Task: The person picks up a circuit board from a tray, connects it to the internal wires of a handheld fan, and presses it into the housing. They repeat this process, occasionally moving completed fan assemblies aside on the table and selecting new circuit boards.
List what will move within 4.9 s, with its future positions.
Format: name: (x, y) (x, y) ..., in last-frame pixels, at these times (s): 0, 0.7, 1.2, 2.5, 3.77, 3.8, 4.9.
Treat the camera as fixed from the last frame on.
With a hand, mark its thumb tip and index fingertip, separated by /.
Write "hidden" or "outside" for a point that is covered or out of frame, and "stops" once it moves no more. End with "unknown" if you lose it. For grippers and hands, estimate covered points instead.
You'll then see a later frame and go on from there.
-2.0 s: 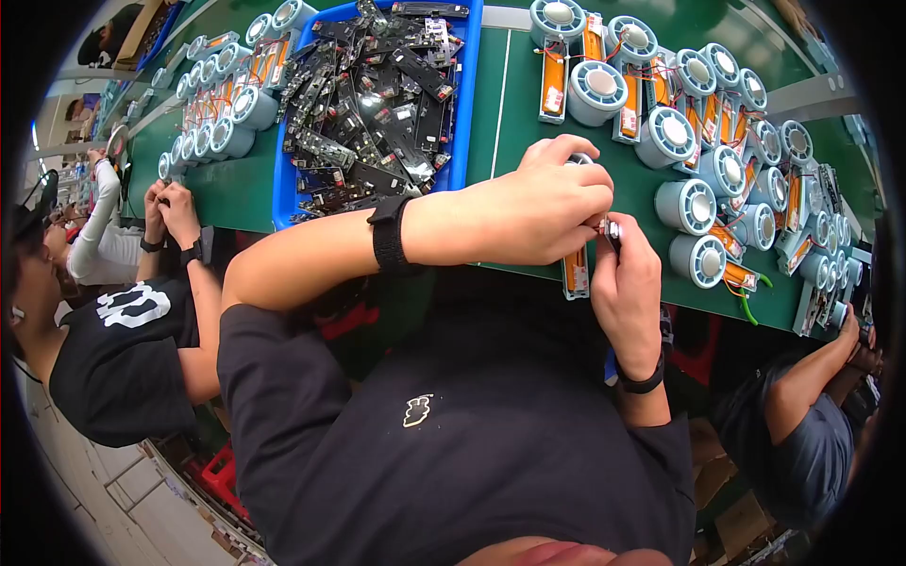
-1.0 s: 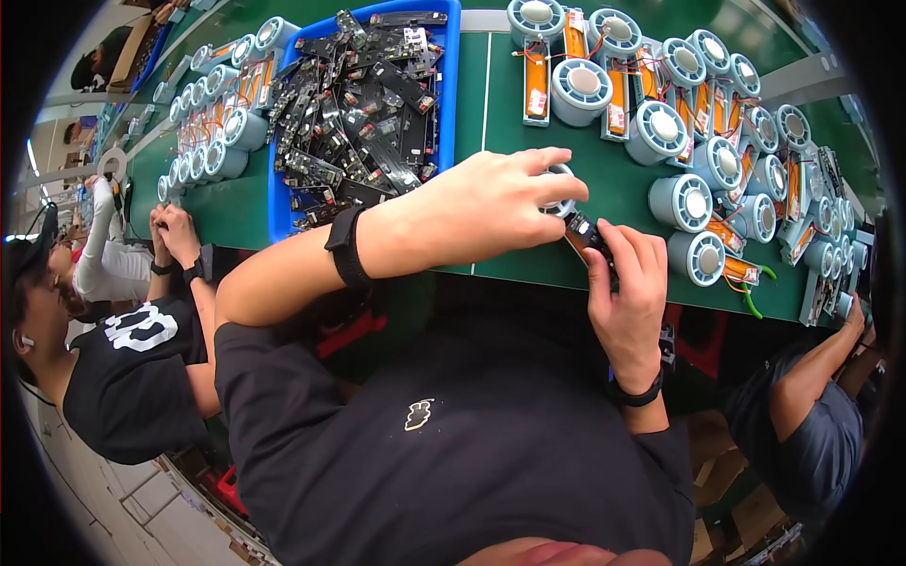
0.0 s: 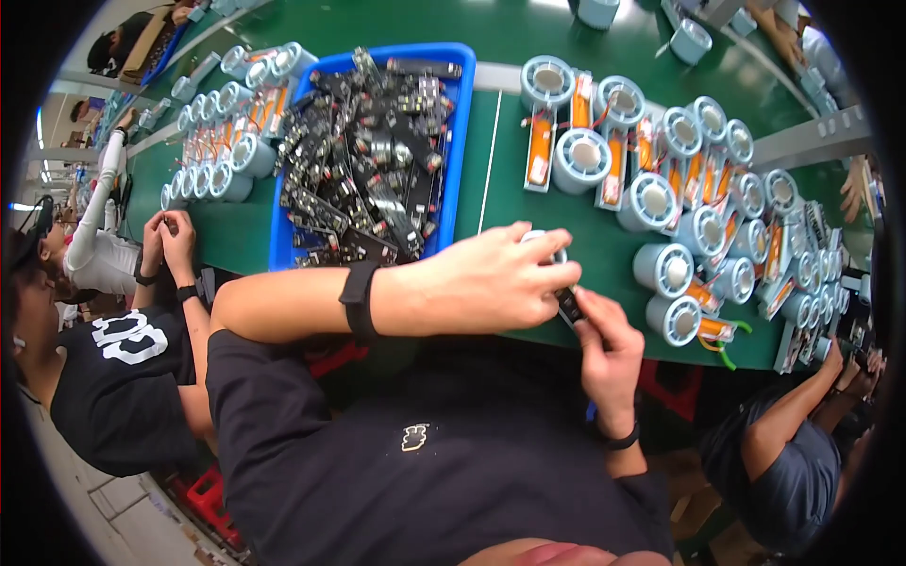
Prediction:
light blue handheld fan: (558, 280) (554, 25) (646, 67) stops
black circuit board: (569, 306) (598, 24) (684, 87) stops
light blue handheld fan: (542, 113) (542, 113) (523, 132) (579, 261) (581, 260) (581, 261) (575, 271)
black circuit board: hidden hidden hidden (420, 51) (519, 264) (521, 264) (540, 291)
left hand: (527, 298)/(524, 290) (508, 23)/(508, 23) (483, 115)/(517, 77) (402, 63)/(388, 49) (529, 266)/(540, 259) (530, 268)/(542, 263) (539, 297)/(552, 282)
right hand: (582, 320)/(577, 293) (564, 321)/(585, 282) (570, 314)/(583, 285) (554, 306)/(590, 265) (566, 292)/(565, 279) (563, 291)/(562, 278) (556, 293)/(561, 289)

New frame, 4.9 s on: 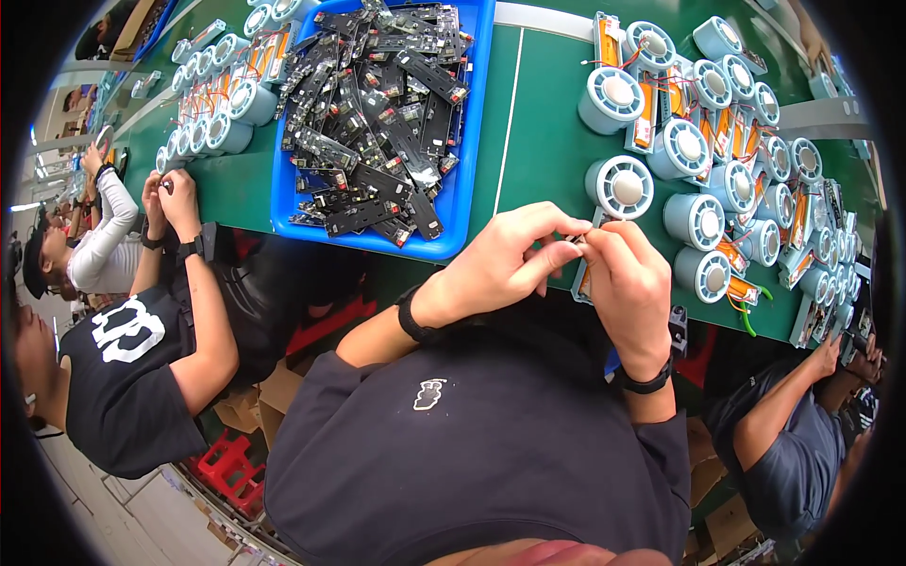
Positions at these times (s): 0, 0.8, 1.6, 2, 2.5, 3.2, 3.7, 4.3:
black circuit board: (569, 239) (569, 234) (586, 240) (589, 244) (595, 235) (591, 238) (577, 206) (587, 189)
left hand: (569, 245)/(582, 230) (571, 262)/(586, 215) (578, 252)/(597, 224) (583, 253)/(599, 228) (588, 246)/(607, 226) (582, 242)/(595, 222) (586, 238)/(606, 214) (584, 243)/(604, 224)
right hand: (586, 242)/(593, 237) (620, 246)/(632, 216) (604, 234)/(602, 229) (603, 241)/(599, 233) (594, 246)/(597, 234) (616, 228)/(625, 222) (617, 237)/(620, 227) (612, 238)/(613, 233)

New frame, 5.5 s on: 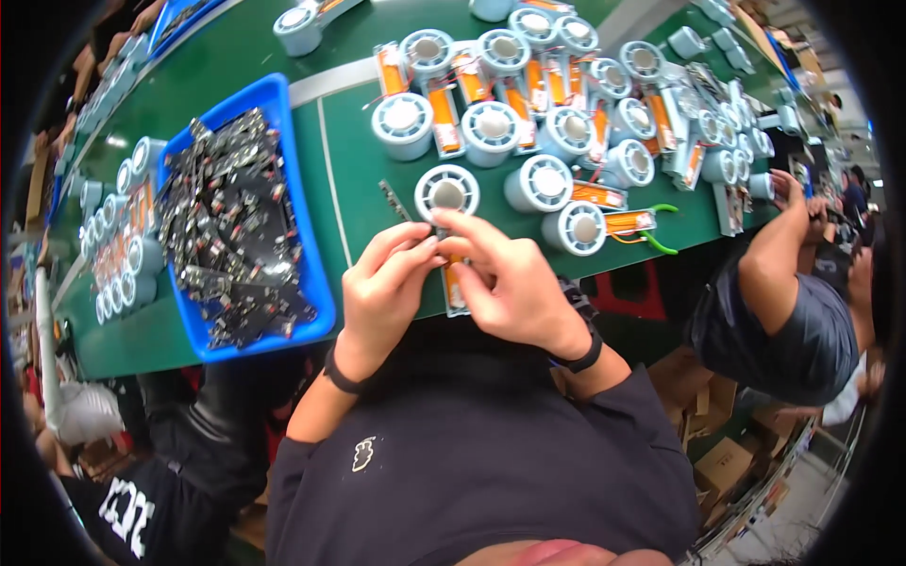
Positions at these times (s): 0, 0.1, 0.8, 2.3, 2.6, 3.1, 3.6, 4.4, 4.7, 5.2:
light blue handheld fan: (450, 226) (463, 233) (486, 252) (500, 249) (499, 252) (424, 250) (408, 255) (397, 250) (413, 268) (414, 254)
black circuit board: (401, 209) (401, 208) (436, 268) (486, 243) (484, 247) (443, 228) (455, 234) (475, 235) (483, 235) (467, 235)
left hand: (434, 255)/(433, 240) (431, 252)/(431, 240) (423, 274)/(428, 253) (465, 244)/(474, 234) (457, 239)/(471, 236) (426, 248)/(423, 235) (417, 245)/(428, 235) (438, 241)/(442, 231) (445, 247)/(448, 231) (419, 247)/(413, 241)
right hand: (462, 262)/(438, 213) (461, 264)/(436, 221) (438, 306)/(463, 292) (500, 268)/(515, 253) (504, 271)/(509, 255) (459, 246)/(460, 233) (459, 249)/(453, 222) (475, 245)/(466, 222) (472, 245)/(466, 220) (463, 249)/(457, 217)

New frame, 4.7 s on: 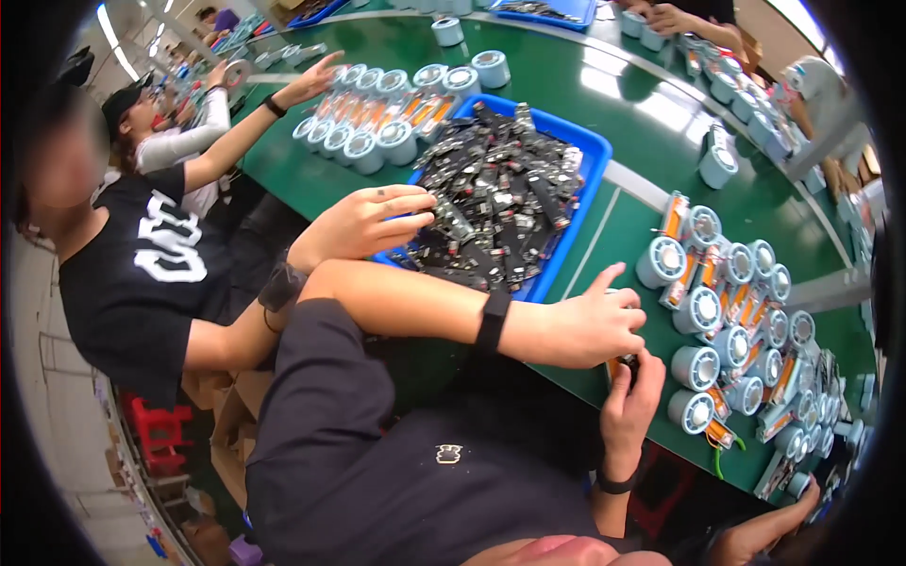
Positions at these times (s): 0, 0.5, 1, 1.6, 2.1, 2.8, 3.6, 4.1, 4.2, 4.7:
light blue handheld fan: (617, 354) (624, 339) (618, 336) (613, 348) (600, 348) (763, 204) stops
black circuit board: (631, 365) (620, 352) (620, 351) (614, 382) (588, 381) (737, 172) stops
black circuit board: hidden hidden hidden hidden hidden hidden (537, 182) (586, 191) (642, 204) (654, 231)
left hand: (610, 353)/(621, 345) (594, 338)/(594, 331) (601, 344)/(602, 337) (587, 342)/(588, 336) (573, 330)/(581, 334) (618, 72)/(630, 73) (515, 205)/(537, 194) (569, 187)/(583, 177) (612, 193)/(630, 190) (639, 234)/(653, 223)
right hand: (622, 366)/(632, 347) (617, 364)/(633, 342) (610, 355)/(619, 339) (616, 384)/(620, 346) (627, 394)/(617, 364) (609, 392)/(599, 385) (608, 390)/(599, 387) (607, 383)/(598, 378) (604, 385)/(595, 379) (770, 392)/(786, 375)

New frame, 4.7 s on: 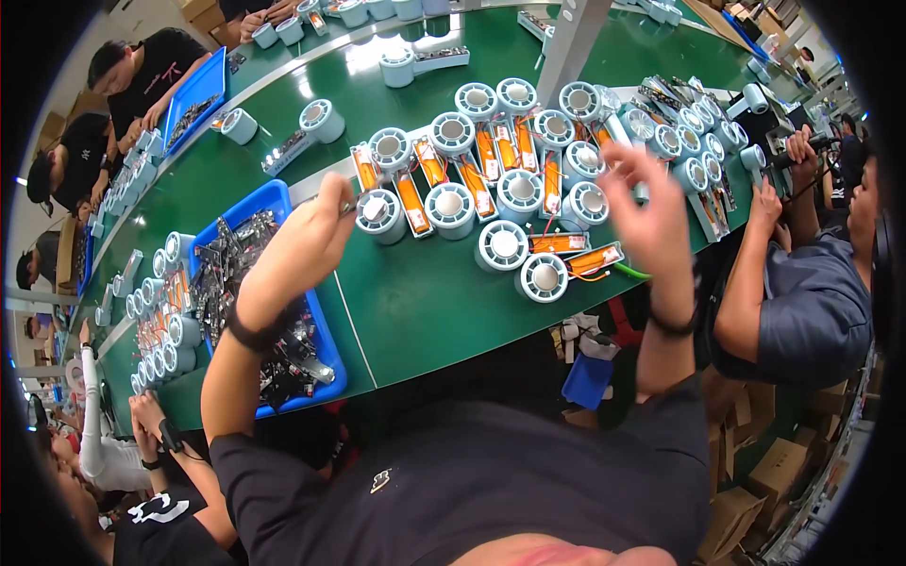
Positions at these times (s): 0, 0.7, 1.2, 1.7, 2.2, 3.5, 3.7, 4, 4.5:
light blue handheld fan: (589, 115) (593, 151) (412, 310) (408, 313) (408, 314) (405, 316) (407, 321) stops
black circuit board: (355, 202) (273, 352) (286, 354) (399, 363) (394, 350) (398, 350) (396, 353) (403, 356) (380, 356)
left hand: (348, 218)/(347, 200) (276, 361)/(265, 362) (293, 361)/(284, 364) (411, 371)/(390, 340) (396, 358)/(396, 339) (401, 355)/(398, 333) (398, 354)/(394, 336) (406, 358)/(410, 339) (395, 364)/(370, 321)
right hand: (599, 185)/(603, 154) (603, 150)/(620, 87) (435, 310)/(418, 276) (419, 339)/(406, 339) (410, 338)/(404, 333) (409, 338)/(405, 333) (407, 338)/(407, 333) (416, 343)/(417, 330) (446, 354)/(420, 340)

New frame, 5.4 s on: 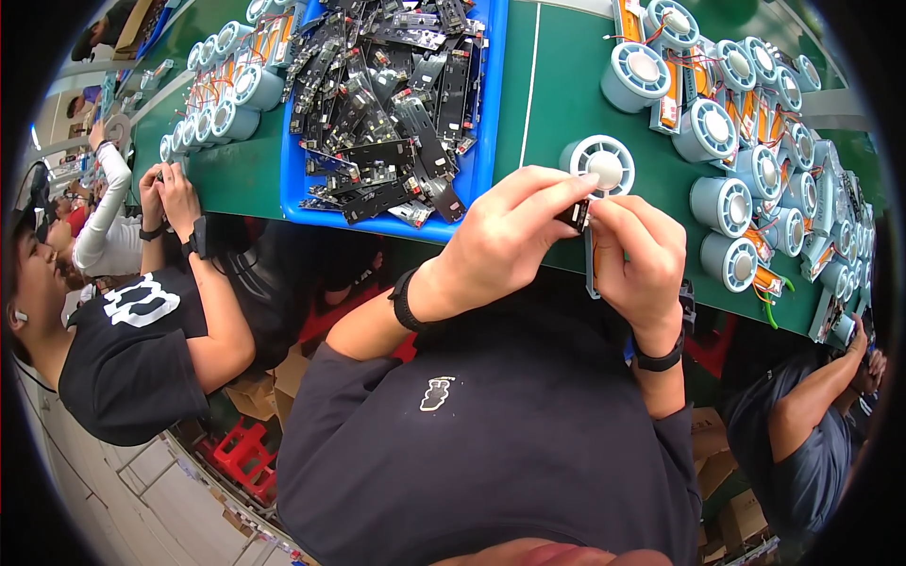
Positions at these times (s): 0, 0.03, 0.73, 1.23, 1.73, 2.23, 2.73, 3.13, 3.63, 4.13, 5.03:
black circuit board: (573, 215) (572, 216) (586, 236) (586, 236) (576, 231) (558, 175) (553, 167) (558, 169) (552, 161) (555, 160) (550, 267)
left hand: (565, 224)/(598, 188) (567, 226)/(596, 188) (581, 241)/(599, 218) (575, 245)/(597, 215) (567, 249)/(588, 210) (569, 238)/(584, 218) (570, 230)/(581, 216) (571, 224)/(584, 209) (567, 216)/(583, 199) (572, 223)/(586, 209) (589, 217)/(580, 193)
right hand: (598, 211)/(593, 201) (598, 213)/(595, 203) (587, 236)/(600, 225) (604, 227)/(607, 214) (595, 231)/(598, 218) (596, 231)/(596, 223) (601, 219)/(595, 201) (599, 222)/(600, 189) (605, 215)/(599, 184) (603, 228)/(603, 167) (632, 239)/(626, 206)

